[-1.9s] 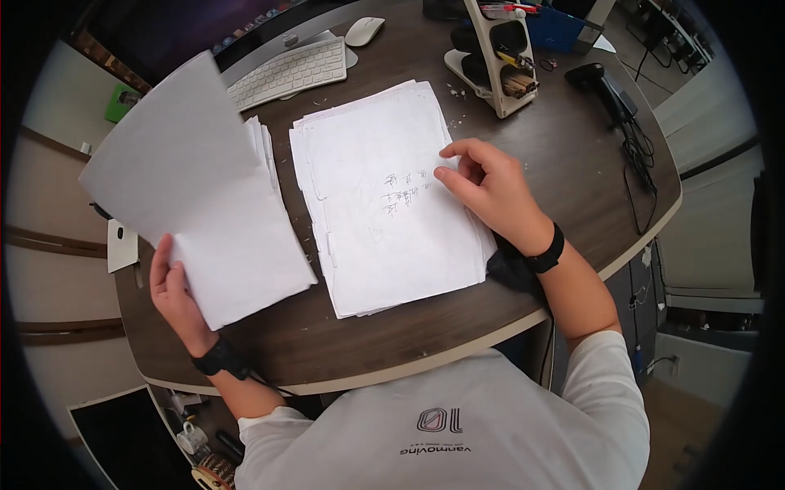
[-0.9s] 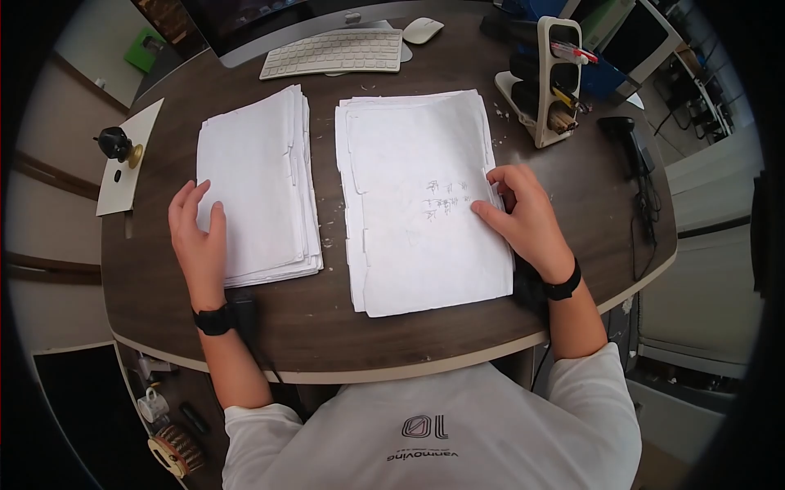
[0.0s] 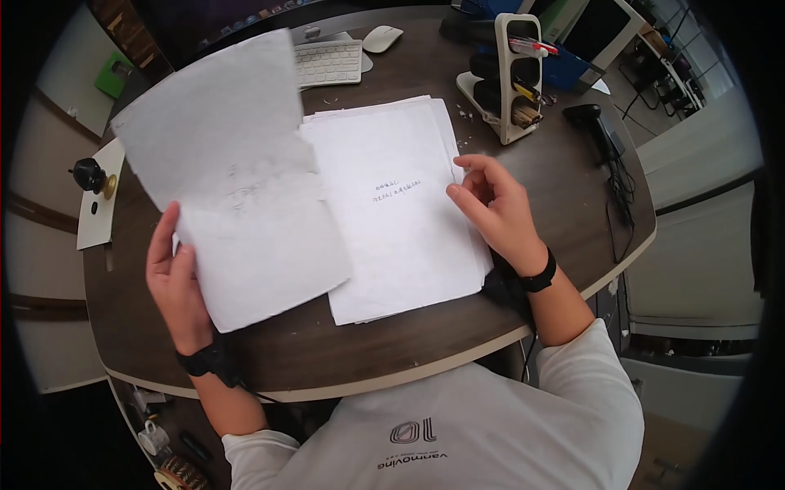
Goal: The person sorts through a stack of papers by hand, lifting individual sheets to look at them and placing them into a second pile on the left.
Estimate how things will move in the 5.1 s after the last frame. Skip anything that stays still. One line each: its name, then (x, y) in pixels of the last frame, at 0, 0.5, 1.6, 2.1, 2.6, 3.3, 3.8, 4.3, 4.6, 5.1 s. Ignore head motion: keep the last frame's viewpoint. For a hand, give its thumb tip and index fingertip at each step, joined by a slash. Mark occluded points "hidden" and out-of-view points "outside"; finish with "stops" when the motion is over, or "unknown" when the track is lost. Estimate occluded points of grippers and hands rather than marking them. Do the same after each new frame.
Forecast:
white sheet with three lines of handwriting: (235, 190) (227, 211) (235, 217) hidden hidden hidden hidden hidden hidden hidden
white sheet with two lines of handwriting: (395, 206) (395, 206) (424, 212) (226, 212) (222, 206) (280, 224) (280, 224) (280, 224) (280, 224) hidden
printed sheet with red and blue notes: hidden hidden hidden (391, 205) (391, 205) (391, 205) (391, 205) (393, 208) (393, 214) (246, 201)
left hand: (188, 248)/(175, 204) (179, 247)/(179, 218) (324, 200)/(307, 167) (167, 213)/(168, 214) (166, 202)/(167, 204) (271, 125)/(248, 112) (338, 202)/(321, 207) (319, 198)/(310, 204) (335, 222)/(320, 221) (178, 216)/(181, 201)
right hand: (452, 194)/(459, 167) (445, 218)/(456, 166) (453, 217)/(460, 170) (453, 216)/(459, 169) (455, 216)/(459, 171) (454, 213)/(459, 169) (451, 213)/(459, 165) (454, 199)/(455, 165) (454, 201)/(456, 165) (448, 204)/(451, 167)

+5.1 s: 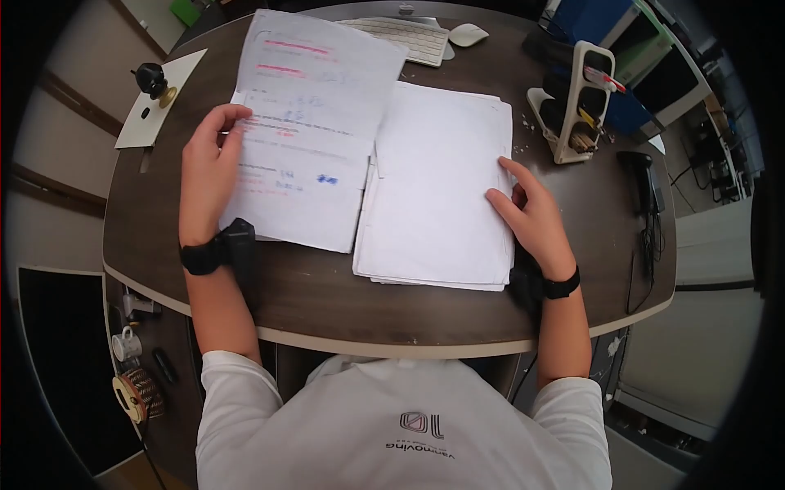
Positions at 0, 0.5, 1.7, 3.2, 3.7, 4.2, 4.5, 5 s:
printed sheet with red and blue notes: (307, 135) (277, 155) (275, 151) hidden hidden hidden hidden hidden
blank white sheet: (439, 186) (439, 186) (439, 186) (267, 145) (266, 151) (285, 145) stops
left hand: (237, 127)/(245, 115) (222, 147)/(222, 135) (386, 188)/(377, 165) (212, 136)/(213, 143) (213, 147)/(216, 151) (237, 160)/(226, 147) (370, 196)/(366, 184) (386, 171)/(371, 171)

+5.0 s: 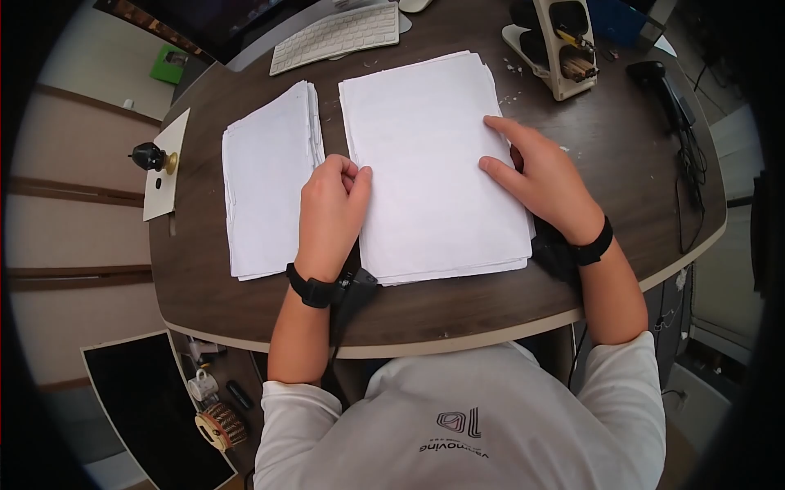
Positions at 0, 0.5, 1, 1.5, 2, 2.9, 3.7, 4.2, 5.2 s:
blank white sheet: (429, 165) (367, 149) (232, 178) (270, 180) (261, 174) (261, 174) hidden hidden hidden
blank white sheet: hidden (435, 169) (435, 169) (435, 169) (435, 169) (374, 177) (281, 185) (263, 167) (263, 167)
left hand: (368, 174)/(354, 178) (290, 173)/(289, 171) (192, 207)/(197, 206) (219, 198)/(222, 197) (363, 184)/(353, 179) (299, 180)/(298, 179) (216, 200)/(217, 198) (319, 207)/(312, 196) (349, 154)/(342, 156)
right hand: (491, 164)/(495, 126) (495, 163)/(498, 122) (496, 164)/(499, 127) (498, 164)/(499, 128) (492, 165)/(495, 128) (485, 159)/(493, 118) (475, 166)/(482, 117) (474, 170)/(489, 115) (494, 168)/(503, 116)

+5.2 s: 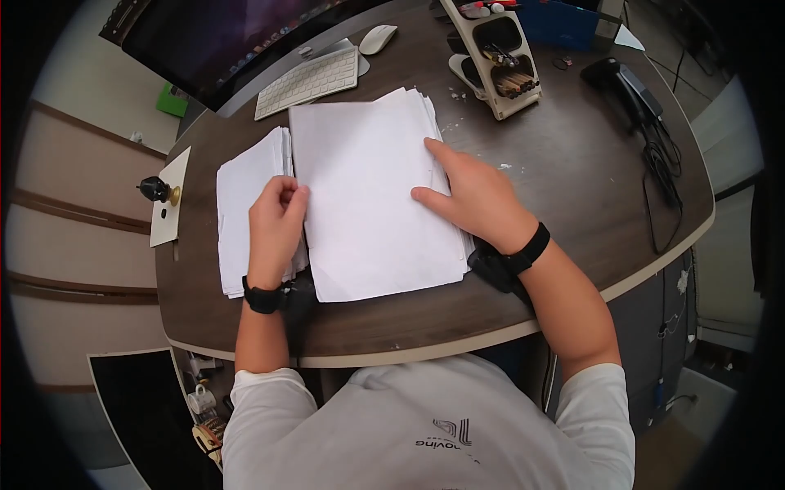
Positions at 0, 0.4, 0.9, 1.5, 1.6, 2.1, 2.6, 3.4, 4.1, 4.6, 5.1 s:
blank white sheet: (374, 198) (259, 206) (246, 217) (250, 207) (250, 207) (250, 207) hidden hidden hidden hidden hidden
off-white sheet with small central scribble: hidden (386, 193) (386, 193) (386, 193) (386, 193) (376, 193) (292, 179) (254, 215) (248, 212) stops
blank white sheet: hidden hidden hidden hidden hidden hidden (395, 204) (395, 204) (395, 204) (395, 199) (231, 203)
left hand: (304, 190)/(301, 191) (209, 212)/(214, 213) (210, 212)/(212, 217) (213, 205)/(206, 201) (251, 204)/(247, 204) (312, 198)/(305, 205) (228, 198)/(235, 201) (211, 223)/(217, 224) (328, 227)/(316, 224) (321, 222)/(312, 223) (197, 233)/(204, 236)

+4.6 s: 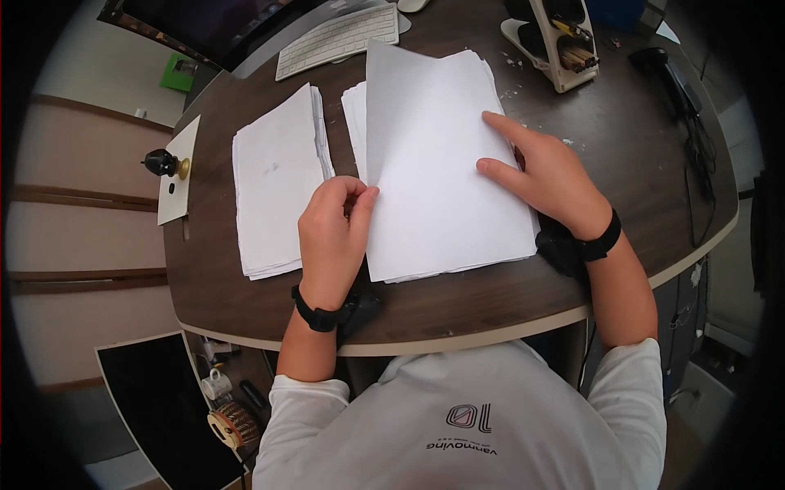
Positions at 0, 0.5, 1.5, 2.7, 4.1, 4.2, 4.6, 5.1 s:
blank white sheet: (442, 169) (249, 172) (286, 191) (286, 191) hidden hidden hidden hidden
white sheet with small blue corner note: hidden (430, 167) (430, 167) (362, 71) (286, 186) stops
left hand: (371, 192)/(359, 193) (211, 208)/(219, 211) (214, 211)/(210, 204) (413, 296)/(386, 286) (405, 240)/(378, 188) (402, 238)/(380, 186) (405, 241)/(387, 190) (408, 242)/(392, 197)
right hand: (487, 167)/(493, 120) (483, 162)/(494, 117) (484, 163)/(503, 117) (441, 30)/(439, 35) (484, 130)/(503, 98) (487, 130)/(501, 98) (500, 121)/(505, 104) (481, 109)/(498, 67)

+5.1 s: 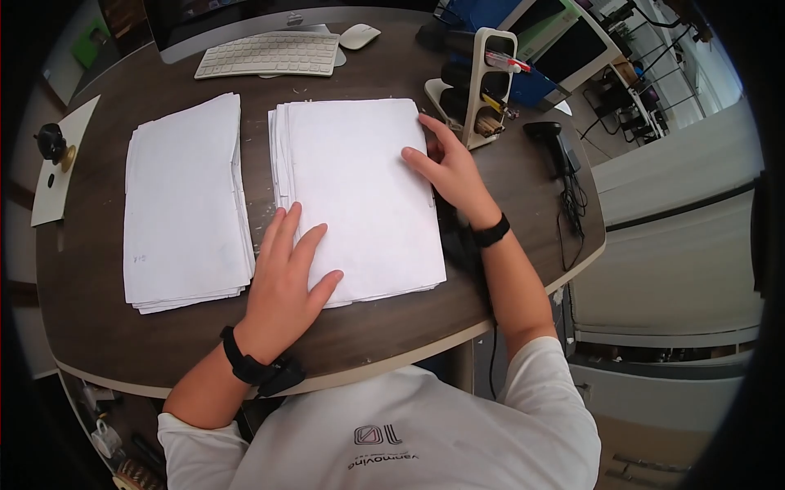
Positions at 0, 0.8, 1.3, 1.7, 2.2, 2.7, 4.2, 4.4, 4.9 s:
blank white sheet: (364, 198) (363, 189) (389, 146) (321, 193) (153, 195) (164, 203) (164, 203) hidden hidden
white sheet with blue scribble at top: hidden hidden hidden hidden (358, 197) (358, 197) (289, 165) (164, 188) (169, 204)
white sheet with light blue square: hidden hidden hidden hidden hidden hidden (407, 206) (407, 206) (366, 193)
left hand: (329, 274)/(318, 229) (335, 274)/(320, 226) (308, 276)/(297, 227) (302, 289)/(292, 264) (155, 258)/(153, 249) (149, 296)/(172, 314) (258, 273)/(260, 261) (163, 295)/(174, 288) (154, 278)/(164, 277)
right hand: (405, 156)/(422, 122) (413, 143)/(418, 136) (460, 113)/(447, 104) (417, 149)/(403, 145) (409, 150)/(430, 122) (404, 161)/(427, 122) (439, 132)/(430, 131) (425, 138)/(427, 133) (409, 162)/(424, 131)

